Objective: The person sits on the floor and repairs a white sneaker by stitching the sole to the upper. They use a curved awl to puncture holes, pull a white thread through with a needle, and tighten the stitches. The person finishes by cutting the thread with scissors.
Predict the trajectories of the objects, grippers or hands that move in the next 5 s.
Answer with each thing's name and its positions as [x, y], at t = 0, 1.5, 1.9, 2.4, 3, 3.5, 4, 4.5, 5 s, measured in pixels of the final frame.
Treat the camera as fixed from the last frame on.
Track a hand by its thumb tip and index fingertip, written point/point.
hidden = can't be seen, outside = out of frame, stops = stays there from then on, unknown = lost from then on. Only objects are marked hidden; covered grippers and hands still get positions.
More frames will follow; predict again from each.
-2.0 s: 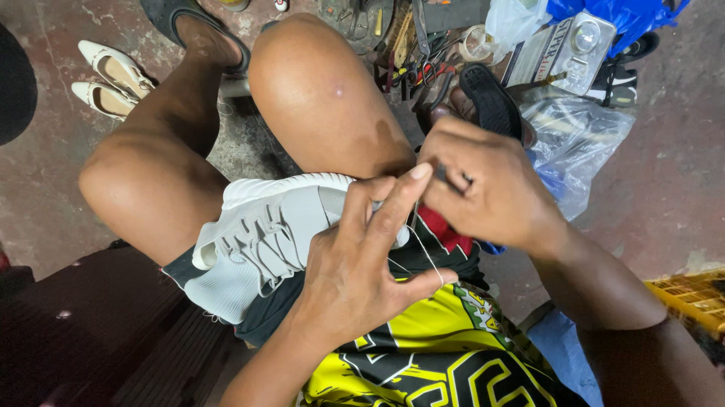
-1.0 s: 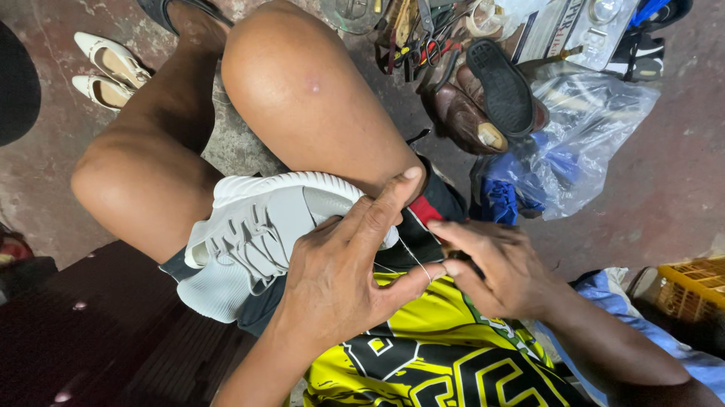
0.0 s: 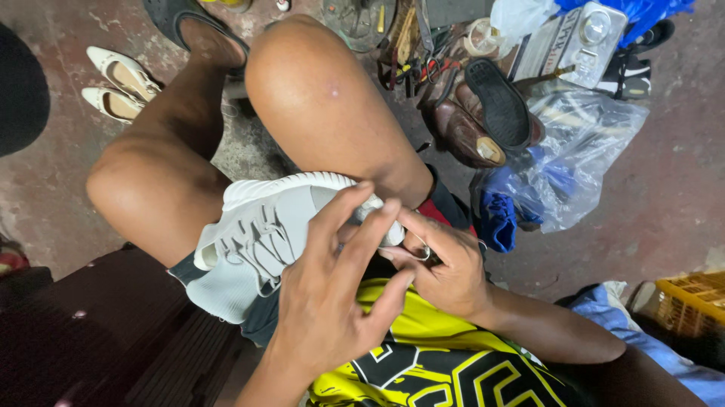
white-grey knit sneaker: [275, 237] [305, 218] [309, 209] [303, 222] [288, 234] [285, 234] [289, 233] [282, 228] [288, 233]
black-handled stitching awl: [429, 253] [426, 204] [426, 201] [437, 222] [472, 235] [436, 226] [432, 227] [412, 225] [436, 201]
white thread: [421, 253] [198, 312] [195, 316] [218, 316] [425, 223] [398, 226] [393, 253] [386, 219] [396, 209]
left hand: [402, 277]/[384, 212] [191, 319]/[203, 352] [174, 317]/[156, 307] [243, 300]/[223, 332] [224, 307]/[227, 323] [218, 306]/[220, 332] [208, 320]/[206, 305] [221, 303]/[210, 328] [211, 307]/[204, 325]
right hand: [392, 253]/[398, 205] [383, 209]/[382, 167] [386, 210]/[386, 173] [395, 237]/[406, 153] [456, 263]/[434, 180] [392, 237]/[402, 229] [403, 236]/[407, 236] [381, 226]/[386, 226] [405, 212]/[409, 214]

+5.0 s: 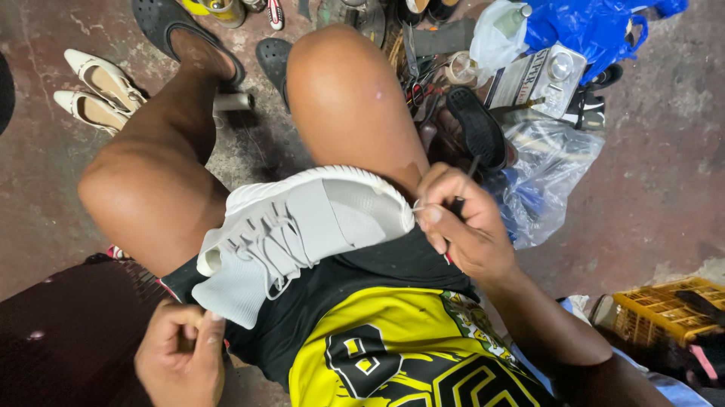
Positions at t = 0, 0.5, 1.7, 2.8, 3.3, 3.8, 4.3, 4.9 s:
white-grey knit sneaker: [299, 232] [313, 229] [305, 231] [297, 267] [266, 263] [233, 247] [285, 238] [291, 224]
black-handled stitching awl: [460, 199] [493, 207] [430, 217] [572, 188] [473, 162] [407, 155] hidden hidden
white thread: [417, 208] [399, 197] [216, 297] [422, 247] hidden hidden hidden [230, 254]
left hand: [215, 306]/[207, 325] [424, 231]/[411, 180] [214, 303]/[207, 333] [400, 279]/[348, 228] [339, 282]/[270, 224] [227, 232]/[210, 216] [287, 199]/[249, 170] [274, 165]/[279, 158]
right hand: [431, 208]/[432, 211] [462, 209]/[463, 211] [400, 189]/[416, 194] [537, 201]/[531, 210] [484, 115]/[455, 136] [406, 140]/[395, 137] [407, 97]/[416, 89] [427, 99]/[428, 101]

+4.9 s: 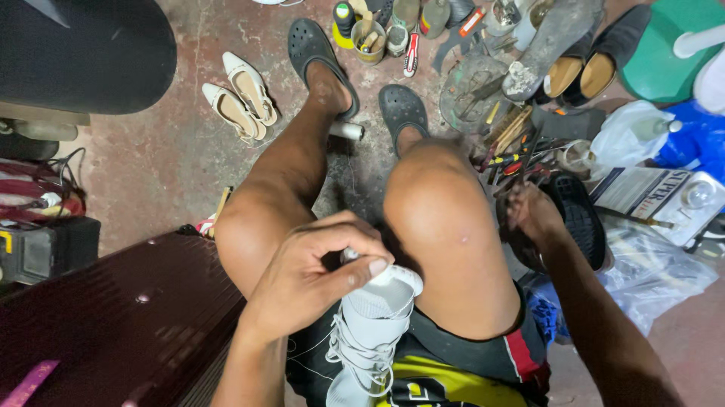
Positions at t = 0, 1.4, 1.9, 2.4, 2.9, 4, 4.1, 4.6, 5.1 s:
white-grey knit sneaker: [372, 328] [355, 359] [362, 361] [369, 350] stops
white thread: [312, 350] [272, 387] [286, 379] [284, 377] [284, 375] [300, 364] [299, 359] [303, 356] [279, 361]
large dark metal scissors: [529, 156] [566, 257] [562, 263] [559, 262] [507, 252] [487, 250] [486, 246] [484, 245] [468, 225]
left hand: [373, 266]/[380, 259] [361, 255]/[371, 251] [376, 265]/[380, 259] [345, 241]/[350, 227] [348, 248]/[350, 237] [355, 241]/[358, 239] [360, 242]/[361, 241] [360, 240]/[358, 240] [262, 208]/[253, 172]
right hand: [518, 178]/[518, 179] [575, 342]/[591, 335] [577, 344]/[598, 338] [619, 360]/[658, 336] [555, 352]/[574, 312] [524, 336]/[547, 298] [523, 333]/[538, 300] [519, 334]/[546, 293] [518, 301]/[543, 289]

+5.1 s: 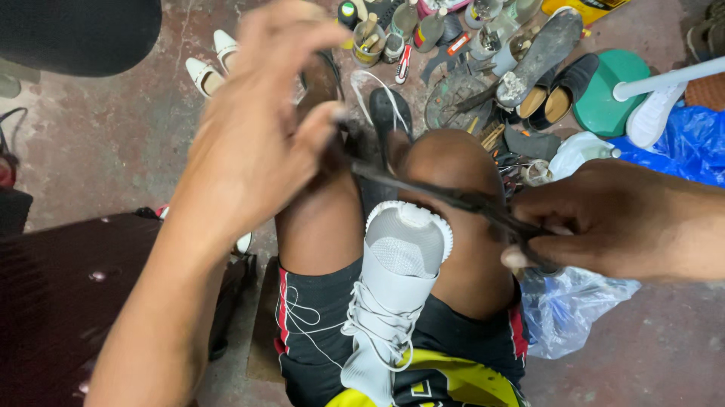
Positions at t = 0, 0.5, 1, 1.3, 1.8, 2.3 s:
white-grey knit sneaker: [394, 294] [381, 290] [392, 272] [397, 244] [397, 238] [397, 201]
white thread: [301, 317] [301, 317] [301, 317] [301, 317] [301, 317] [254, 312]
large dark metal scissors: [470, 203] [500, 203] [491, 229] [416, 217] [415, 179] [425, 147]
left hand: [333, 116]/[345, 67] [338, 378]/[343, 303] [344, 335]/[352, 299] [388, 293]/[382, 272] [375, 314]/[344, 247] [325, 290]/[338, 293]
right hand: [527, 259]/[545, 252] [515, 267]/[480, 250] [481, 312]/[457, 269] [414, 299]/[408, 254] [421, 234]/[420, 231] [430, 206]/[426, 206]

